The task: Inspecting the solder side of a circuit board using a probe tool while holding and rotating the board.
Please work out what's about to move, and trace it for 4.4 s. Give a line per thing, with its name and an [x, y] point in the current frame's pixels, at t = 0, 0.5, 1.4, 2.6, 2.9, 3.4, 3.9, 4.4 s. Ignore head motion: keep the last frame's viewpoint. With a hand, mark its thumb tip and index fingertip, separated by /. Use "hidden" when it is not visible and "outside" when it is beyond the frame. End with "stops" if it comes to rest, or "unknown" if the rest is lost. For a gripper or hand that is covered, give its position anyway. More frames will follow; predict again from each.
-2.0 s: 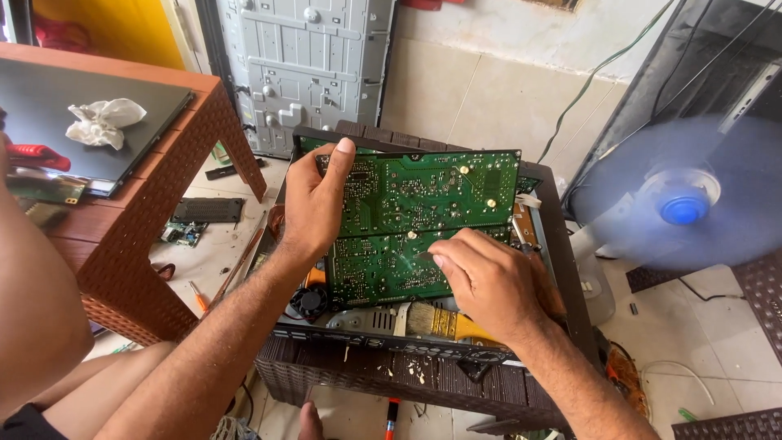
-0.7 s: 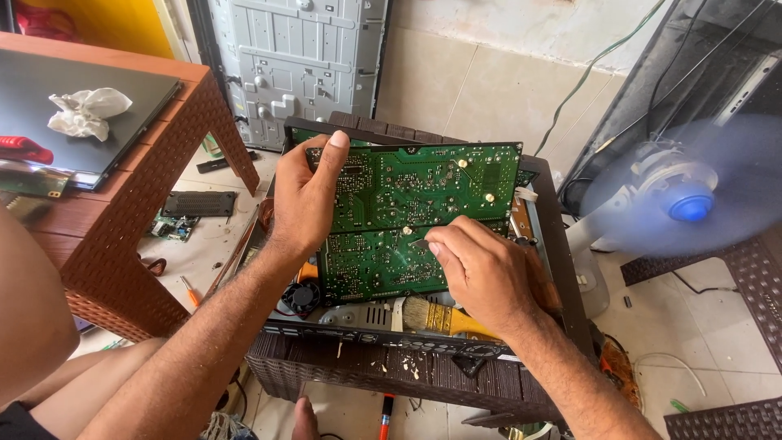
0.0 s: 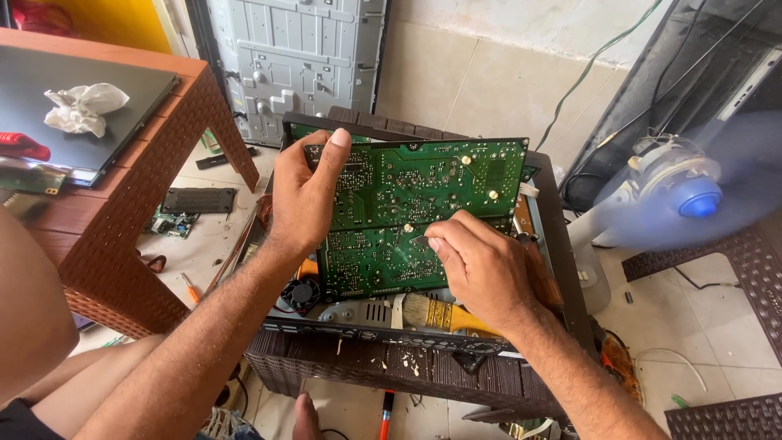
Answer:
left hand: [340, 135]/[340, 181] [342, 136]/[340, 182] [341, 134]/[341, 180] [342, 136]/[342, 180] [343, 135]/[343, 180] [340, 135]/[344, 180] [325, 128]/[352, 161] [320, 136]/[353, 156]

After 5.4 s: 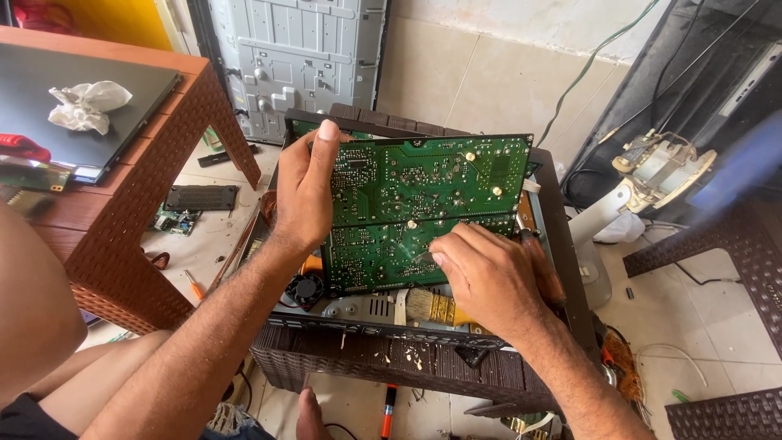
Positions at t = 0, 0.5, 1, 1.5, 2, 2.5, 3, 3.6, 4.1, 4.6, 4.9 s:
left hand: [323, 134]/[355, 152] [325, 132]/[356, 154] [325, 133]/[355, 152] [321, 133]/[353, 153] [324, 132]/[354, 153] [324, 130]/[354, 154] [326, 131]/[355, 157] [326, 128]/[356, 155] [322, 131]/[354, 156] [321, 127]/[354, 158] [316, 118]/[345, 160]

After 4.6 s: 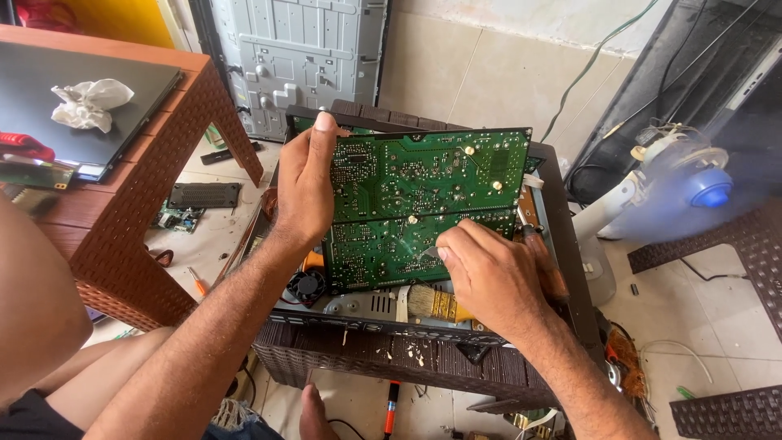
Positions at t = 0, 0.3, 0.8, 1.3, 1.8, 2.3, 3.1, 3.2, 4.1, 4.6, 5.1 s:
left hand: [321, 122]/[355, 153] [316, 113]/[345, 155] [304, 123]/[310, 143] [310, 124]/[312, 144] [305, 124]/[311, 143] [306, 125]/[313, 142] [310, 120]/[317, 137] stops

